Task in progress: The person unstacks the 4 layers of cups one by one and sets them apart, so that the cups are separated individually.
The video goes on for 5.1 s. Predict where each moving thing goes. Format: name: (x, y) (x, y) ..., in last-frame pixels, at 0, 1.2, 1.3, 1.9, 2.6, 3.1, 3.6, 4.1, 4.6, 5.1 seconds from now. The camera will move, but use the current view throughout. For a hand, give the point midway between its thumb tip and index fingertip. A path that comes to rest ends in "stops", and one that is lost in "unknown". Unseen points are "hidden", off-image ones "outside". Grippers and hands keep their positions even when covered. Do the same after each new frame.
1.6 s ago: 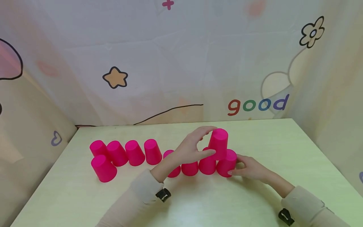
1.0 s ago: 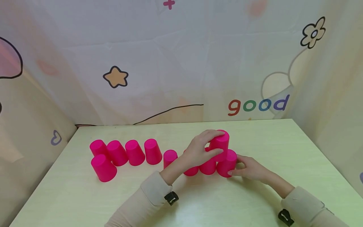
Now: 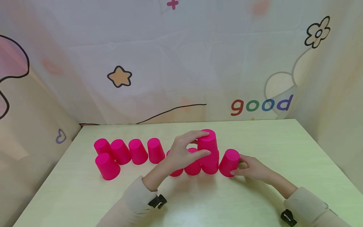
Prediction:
pink plastic cup: (208, 144) (157, 149) (154, 151) (134, 156) (127, 165) (123, 165) stops
pink plastic cup: (175, 166) (175, 166) (175, 166) (175, 166) (175, 166) (175, 166) (175, 166) (175, 166) (174, 163) (165, 165)
left hand: (208, 141) (162, 141) (159, 143) (139, 146) (133, 155) (136, 148) (160, 151) (174, 152) (176, 153) (168, 154)

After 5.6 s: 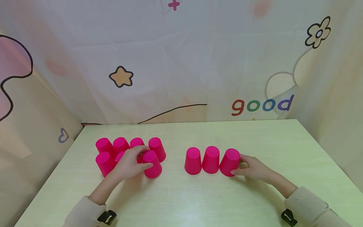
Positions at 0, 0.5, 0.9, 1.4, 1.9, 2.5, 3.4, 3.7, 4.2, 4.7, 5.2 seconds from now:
pink plastic cup: (193, 161) (193, 161) (193, 161) (193, 161) (193, 161) (190, 165) (154, 176) (143, 178) (122, 181) (113, 180) (110, 179)
left hand: (155, 154) (152, 154) (158, 150) (176, 149) (194, 152) (192, 155) (158, 164) (146, 166) (127, 169) (120, 170) (120, 164)

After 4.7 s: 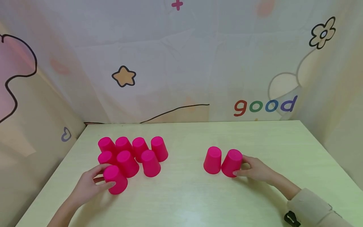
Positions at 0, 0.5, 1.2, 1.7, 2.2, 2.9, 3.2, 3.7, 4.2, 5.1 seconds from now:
pink plastic cup: (213, 160) (213, 160) (213, 160) (213, 160) (213, 160) (202, 166) (193, 174) (168, 179) (147, 181) (137, 178)
left hand: (122, 170) (122, 163) (163, 154) (194, 152) (212, 152) (205, 159) (195, 165) (172, 169) (152, 168) (142, 169)

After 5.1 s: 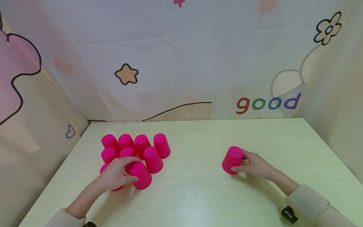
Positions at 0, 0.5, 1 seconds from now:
pink plastic cup: (233, 160) (209, 154) (176, 157)
right hand: (230, 157) (208, 152) (178, 155)

